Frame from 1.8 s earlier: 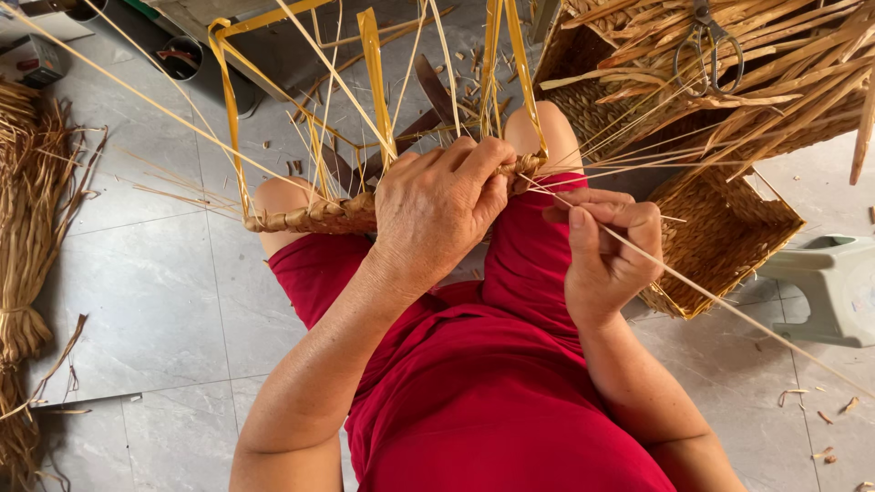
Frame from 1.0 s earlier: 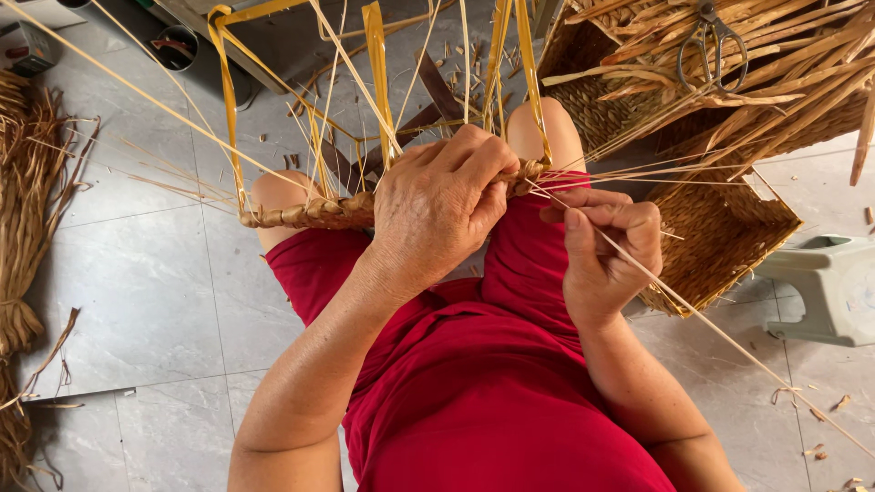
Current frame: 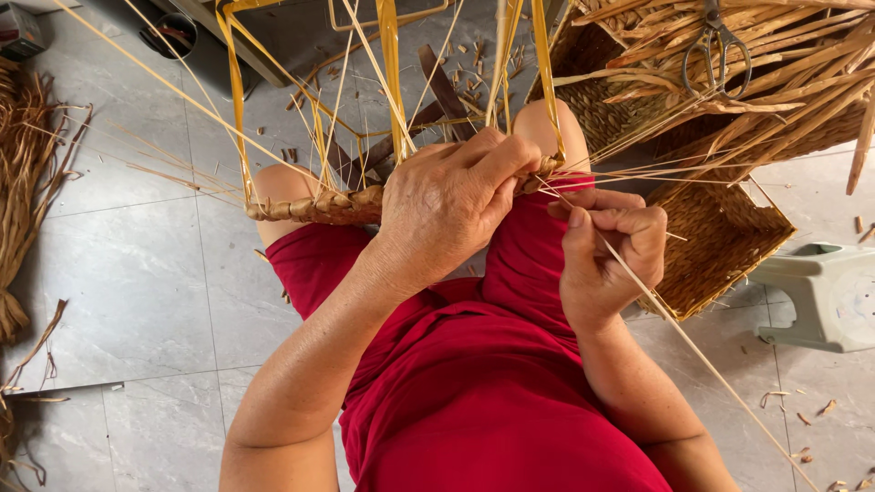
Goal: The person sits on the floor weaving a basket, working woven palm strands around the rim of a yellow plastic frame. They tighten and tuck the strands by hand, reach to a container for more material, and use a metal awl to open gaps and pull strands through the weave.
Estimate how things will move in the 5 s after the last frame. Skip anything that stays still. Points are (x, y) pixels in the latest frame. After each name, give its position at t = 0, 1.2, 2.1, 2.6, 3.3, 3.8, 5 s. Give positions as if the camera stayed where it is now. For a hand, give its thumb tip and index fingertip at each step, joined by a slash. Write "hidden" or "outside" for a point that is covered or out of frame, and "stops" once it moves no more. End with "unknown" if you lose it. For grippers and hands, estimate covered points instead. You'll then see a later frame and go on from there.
woven basket on yellow frame: (396, 148) (394, 149) (397, 149) (396, 148) (401, 144) (448, 140) hidden
long thin pale reed strand: (677, 328) (679, 317) (711, 295) (714, 258) (713, 235) (731, 181) hidden
left hand: (520, 172)/(523, 165) (513, 174)/(518, 163) (517, 179)/(522, 159) (519, 172)/(526, 146) (502, 171)/(519, 160) (358, 249)/(358, 245) (217, 77)/(205, 59)
right hand: (578, 207)/(601, 219) (558, 190)/(568, 186) (558, 175)/(567, 171) (550, 169)/(561, 170) (565, 173)/(572, 176) (680, 156)/(689, 143) unknown

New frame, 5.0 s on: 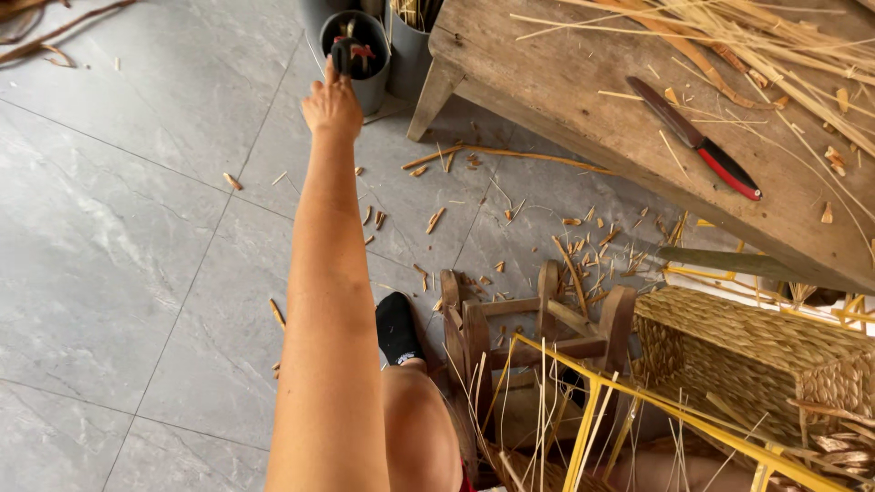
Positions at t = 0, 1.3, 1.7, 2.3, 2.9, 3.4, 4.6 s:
long metal needle awl: hidden hidden (365, 457) outside outside outside outside
left hand: (351, 82)/(349, 48) (290, 155)/(292, 157) (219, 420)/(232, 395) outside outside outside outside

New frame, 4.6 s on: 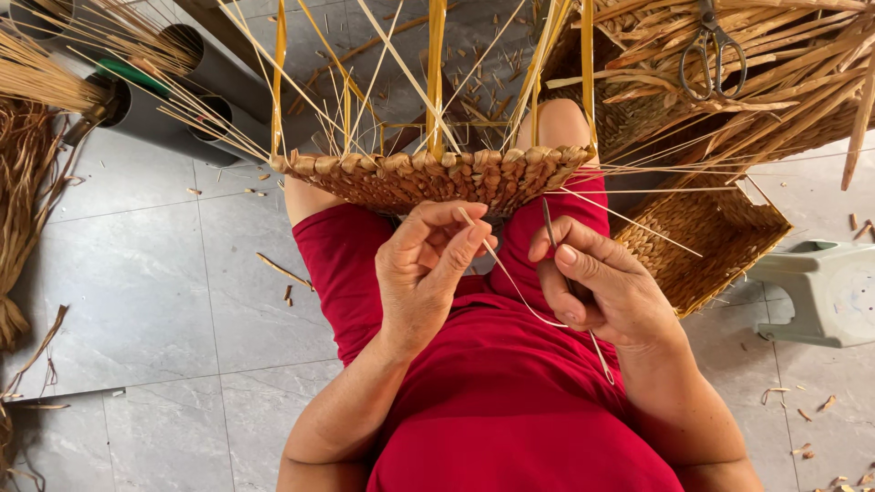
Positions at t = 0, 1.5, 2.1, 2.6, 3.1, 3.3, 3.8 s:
long thin pale reed strand: (533, 312) (564, 315) (555, 301) (566, 300) (571, 317) (565, 329) (565, 327)
long metal needle awl: (574, 290) (622, 171) (783, 129) (613, 263) (634, 123) (634, 125) (621, 136)
left hand: (476, 233)/(476, 211) (525, 277)/(523, 257) (503, 261)/(501, 252) (513, 254)/(512, 238) (539, 269)/(538, 251) (536, 267)/(538, 248) (534, 259)/(537, 241)
right hand: (567, 244)/(541, 254) (726, 92)/(704, 86) (761, 150)/(725, 154) (639, 203)/(640, 205) (709, 55)/(702, 84) (710, 49)/(705, 79) (696, 42)/(692, 65)

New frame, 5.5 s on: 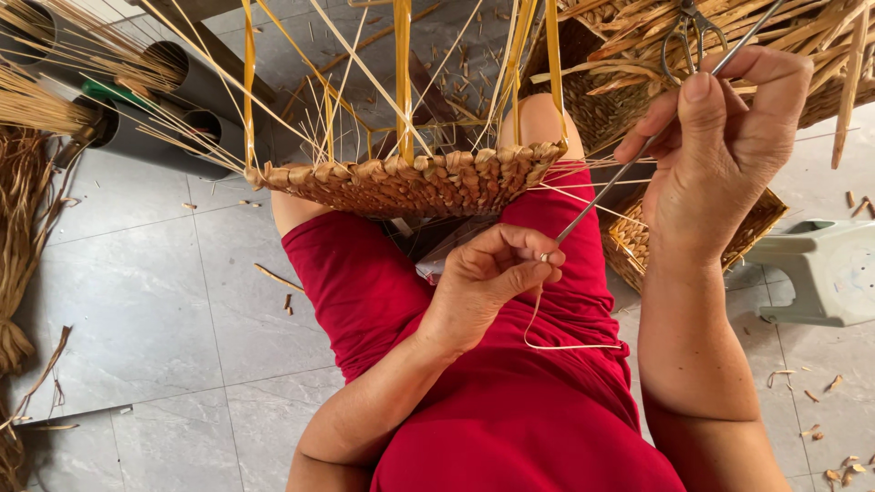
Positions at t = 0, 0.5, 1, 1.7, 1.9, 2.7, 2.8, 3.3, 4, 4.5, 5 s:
long thin pale reed strand: (533, 346) (544, 338) (559, 312) (558, 319) (565, 324) (613, 332) (618, 333) (647, 310) (617, 304) (588, 316) (590, 297)
long metal needle awl: (649, 144) (736, 78) (588, 176) (587, 186) (583, 192) (586, 180) (584, 177) (603, 168) (611, 180) (593, 174) (592, 174)
left hand: (539, 267)/(540, 255) (578, 279)/(581, 245) (525, 177)/(531, 138) (523, 162)/(523, 154) (521, 164)/(522, 154) (508, 165)/(517, 149) (501, 169)/(520, 148) (513, 169)/(525, 147) (493, 174)/(499, 148) (499, 177)/(500, 159) (490, 174)/(494, 161)
right hand: (704, 76)/(713, 91) (710, 95)/(722, 105) (607, 191)/(610, 182) (602, 204)/(602, 195) (602, 210)/(605, 201) (599, 196)/(614, 194) (601, 196)/(619, 194) (609, 173)/(604, 173) (613, 198)/(613, 186) (621, 190)/(602, 182) (636, 192)/(616, 169)

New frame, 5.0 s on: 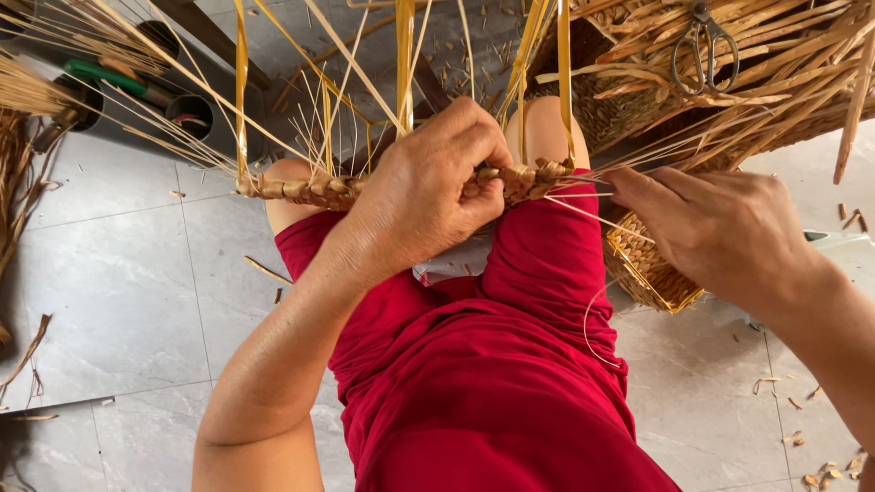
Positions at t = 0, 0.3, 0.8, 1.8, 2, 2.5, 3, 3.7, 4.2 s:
long thin pale reed strand: (589, 306) (590, 309) (598, 300) (599, 299) (589, 293) (607, 295) (607, 318) (609, 294) (606, 292)
right hand: (640, 201)/(621, 177) (630, 209)/(611, 182) (632, 192)/(603, 173) (641, 207)/(623, 184) (641, 192)/(617, 171) (622, 179)/(607, 167) (654, 209)/(631, 183) (627, 184)/(605, 165) (626, 190)/(610, 175)

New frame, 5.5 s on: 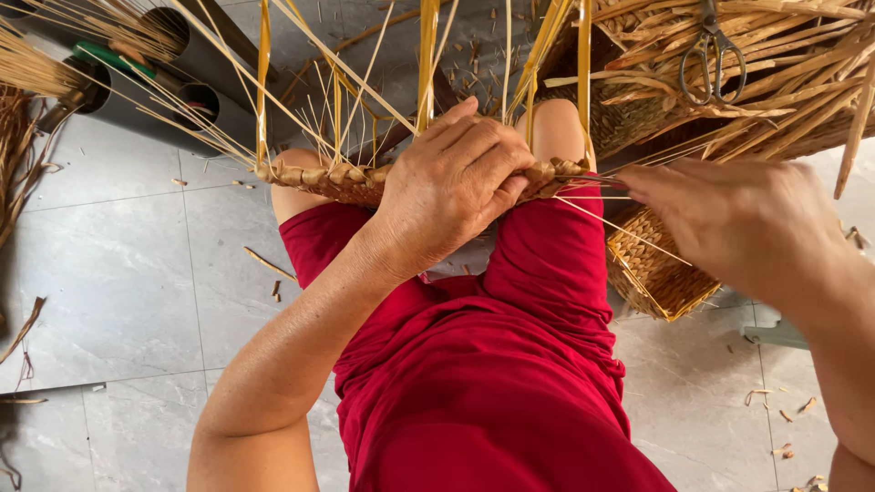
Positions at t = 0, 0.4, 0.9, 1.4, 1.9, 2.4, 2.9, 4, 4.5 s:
long thin pale reed strand: hidden (631, 321) (606, 297) (609, 280) (610, 290) (613, 285) stops
long metal needle awl: (604, 180) (603, 179) (596, 175) (595, 175) (598, 176) (587, 174) (578, 173) (583, 180) (573, 176)
right hand: (646, 197)/(632, 181) (663, 206)/(642, 177) (630, 184)/(616, 166) (622, 183)/(604, 167) (623, 193)/(618, 174) (622, 183)/(610, 175) (602, 188)/(603, 173) (608, 183)/(600, 180) (591, 182)/(606, 169)

